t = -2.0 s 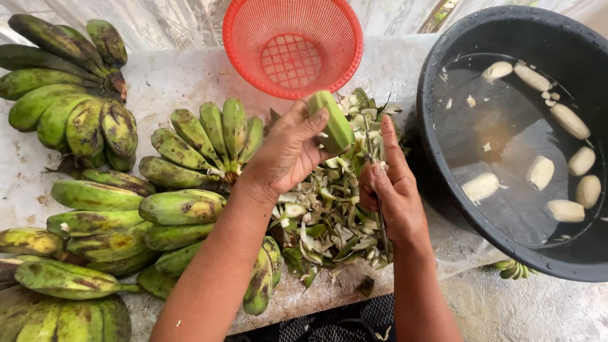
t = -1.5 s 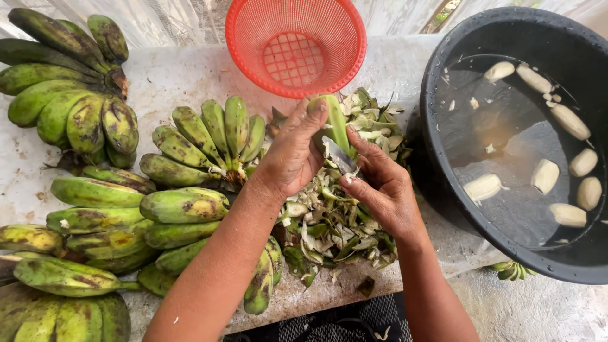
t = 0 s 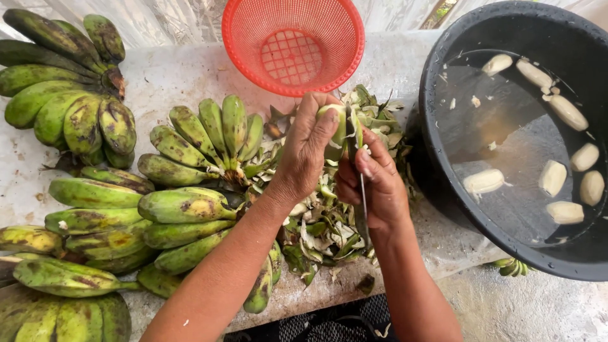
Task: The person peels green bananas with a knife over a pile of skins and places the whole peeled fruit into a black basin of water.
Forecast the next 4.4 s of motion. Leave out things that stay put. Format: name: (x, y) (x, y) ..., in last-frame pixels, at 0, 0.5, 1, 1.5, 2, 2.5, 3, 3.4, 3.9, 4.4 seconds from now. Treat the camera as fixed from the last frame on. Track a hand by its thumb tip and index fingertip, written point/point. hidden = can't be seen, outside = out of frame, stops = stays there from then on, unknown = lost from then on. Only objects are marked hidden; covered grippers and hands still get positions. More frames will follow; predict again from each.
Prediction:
short green banana with trimmed ends: (334, 131) (320, 138) (313, 123) (325, 124) (326, 121) (329, 119) (328, 122) (326, 123) (326, 125) (322, 119)
steel kitchen knife: (359, 177) (364, 188) (369, 187) (351, 177) (352, 188) (377, 187) (351, 180) (369, 190) (346, 182) (342, 180)
left hand: (330, 110)/(339, 115) (305, 104)/(327, 115) (298, 93)/(315, 95) (308, 97)/(323, 97) (316, 101)/(323, 96) (308, 93)/(334, 88) (310, 100)/(329, 94) (306, 100)/(330, 94) (307, 101)/(327, 95) (298, 100)/(319, 95)
right hand: (362, 155)/(351, 125) (378, 170)/(358, 147) (358, 172)/(387, 123) (334, 180)/(345, 139) (364, 157)/(352, 146) (374, 163)/(384, 127) (333, 185)/(355, 134) (361, 163)/(363, 134) (328, 186)/(352, 135) (326, 186)/(353, 135)

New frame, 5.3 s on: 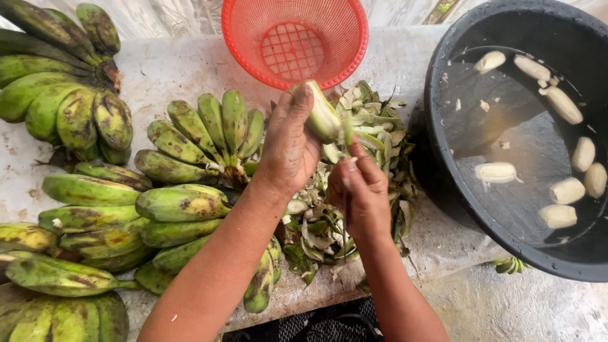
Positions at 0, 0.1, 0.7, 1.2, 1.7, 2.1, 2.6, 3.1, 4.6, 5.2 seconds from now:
short green banana with trimmed ends: (321, 112) (319, 112) (329, 118) (334, 122) (350, 119) (348, 115) (350, 117) (349, 113) (340, 116) (340, 115)
steel kitchen knife: (346, 198) (366, 186) (358, 178) (366, 187) (375, 174) (371, 175) (378, 174) (374, 176) (364, 181) (373, 185)
left hand: (296, 91)/(314, 84) (295, 92)/(314, 82) (313, 95)/(332, 87) (321, 97)/(338, 86) (350, 123)/(356, 88) (361, 128)/(352, 84) (360, 130)/(356, 87) (365, 132)/(360, 89) (324, 103)/(344, 91) (329, 103)/(339, 77)
right hand: (349, 163)/(347, 136) (377, 153)/(361, 137) (345, 168)/(355, 130) (365, 157)/(354, 131) (373, 158)/(379, 106) (373, 154)/(367, 113) (386, 153)/(368, 118) (380, 154)/(367, 117) (354, 174)/(364, 132) (389, 140)/(374, 129)

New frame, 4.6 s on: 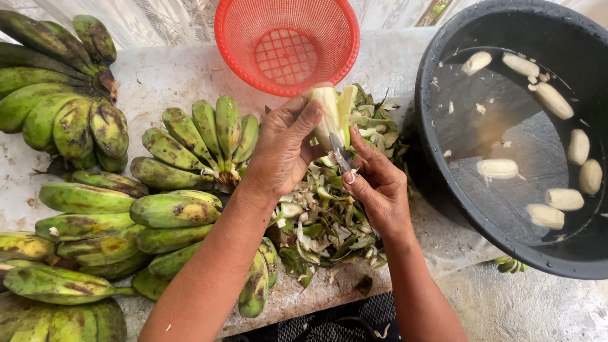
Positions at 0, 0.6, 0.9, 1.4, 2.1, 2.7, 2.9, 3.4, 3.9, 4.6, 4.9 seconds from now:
short green banana with trimmed ends: (327, 117) (327, 116) (322, 118) (324, 119) (335, 122) (340, 121) (340, 118) (337, 118) (298, 91) (323, 113) (328, 113)
steel kitchen knife: (354, 181) (363, 184) (377, 175) (351, 176) (367, 182) (370, 178) (368, 170) (371, 170) (383, 180) (352, 166) (357, 168)
left hand: (311, 104)/(330, 92) (315, 105)/(325, 79) (296, 94)/(322, 74) (306, 103)/(324, 89) (322, 115)/(340, 90) (348, 126)/(348, 89) (352, 131)/(351, 92) (345, 124)/(347, 92) (274, 86)/(289, 65) (307, 103)/(320, 88) (314, 108)/(323, 81)
right hand: (344, 174)/(353, 132) (377, 139)/(363, 129) (378, 144)/(376, 119) (333, 182)/(349, 130) (370, 171)/(363, 123) (367, 156)/(363, 115) (370, 149)/(363, 120) (388, 135)/(363, 130) (381, 153)/(379, 120) (335, 172)/(347, 122) (352, 157)/(352, 124)

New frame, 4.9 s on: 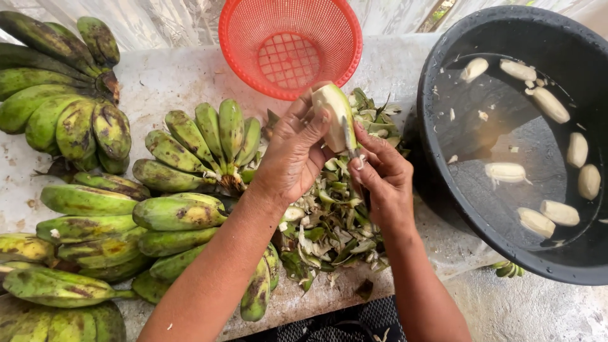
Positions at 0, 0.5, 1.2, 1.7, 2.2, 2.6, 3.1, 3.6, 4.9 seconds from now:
short green banana with trimmed ends: (333, 118) (344, 123) (350, 135) (349, 127) (346, 122) (344, 121) (345, 117) (334, 116) (343, 122)
steel kitchen knife: (361, 173) (373, 175) (386, 183) (379, 187) (372, 186) (372, 186) (367, 182) (366, 196) (365, 180)
left hand: (320, 113)/(329, 86) (337, 127)/(342, 93) (346, 142)/(359, 104) (359, 141)/(360, 106) (341, 133)/(347, 104) (344, 133)/(347, 104) (349, 134)/(347, 96) (324, 113)/(334, 98) (329, 117)/(342, 105)
right hand: (357, 162)/(357, 129) (365, 169)/(368, 123) (402, 152)/(372, 145) (398, 159)/(377, 145) (375, 175)/(375, 126) (366, 174)/(366, 134) (387, 153)/(363, 153) (366, 170)/(357, 148) (350, 182)/(366, 144)

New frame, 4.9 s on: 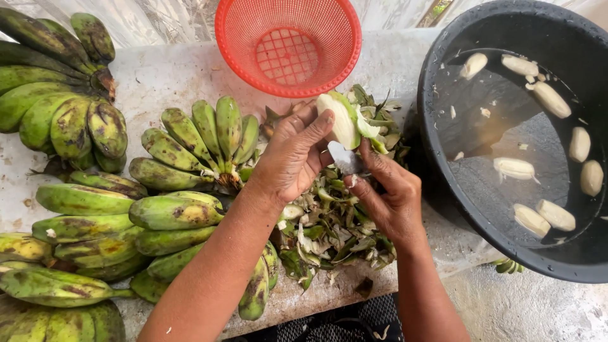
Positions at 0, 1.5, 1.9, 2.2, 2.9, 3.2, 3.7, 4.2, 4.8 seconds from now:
short green banana with trimmed ends: (339, 120) (349, 133) (351, 136) (353, 134) (350, 125) (318, 104) (327, 118) (355, 131) (339, 119)
steel kitchen knife: (362, 178) (371, 186) (379, 176) (374, 191) (379, 186) (356, 208) (365, 201) (378, 190) (361, 175)
left hand: (325, 115)/(338, 103) (359, 149)/(362, 115) (364, 154)/(364, 124) (359, 151)/(355, 116) (357, 139)/(357, 107) (319, 109)/(316, 87) (328, 116)/(322, 101) (346, 136)/(352, 106) (324, 116)/(332, 98)
right hand: (347, 180)/(363, 142) (376, 163)/(371, 123) (399, 143)/(370, 134) (381, 171)/(369, 128) (393, 162)/(379, 127) (355, 203)/(336, 171) (366, 173)/(352, 145) (396, 155)/(366, 146) (348, 181)/(367, 128)

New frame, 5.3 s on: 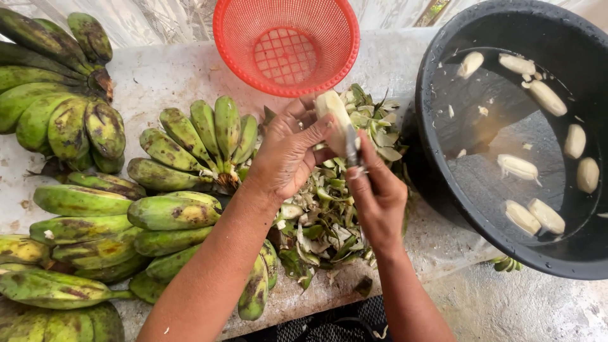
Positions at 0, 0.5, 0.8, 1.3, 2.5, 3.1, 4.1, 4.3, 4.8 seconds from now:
short green banana with trimmed ends: (334, 123) (323, 131) (326, 139) (321, 134) (325, 140) (323, 142) (315, 130) stops
steel kitchen knife: (359, 173) (374, 182) (375, 140) (339, 171) (370, 142) (366, 142) (331, 163) (356, 136) (348, 143)
left hand: (325, 119)/(329, 98) (310, 107)/(334, 98) (317, 114)/(339, 106) (314, 110)/(334, 103) (314, 110)/(336, 106) (314, 119)/(337, 103) (298, 104)/(321, 101) (304, 107)/(320, 101) (307, 111)/(317, 99)
right hand: (356, 168)/(369, 133) (375, 167)/(365, 162) (366, 142)/(372, 146) (339, 166)/(342, 163) (360, 144)/(365, 146) (358, 147)/(364, 140) (325, 159)/(332, 151) (346, 138)/(352, 138) (342, 144)/(352, 144)

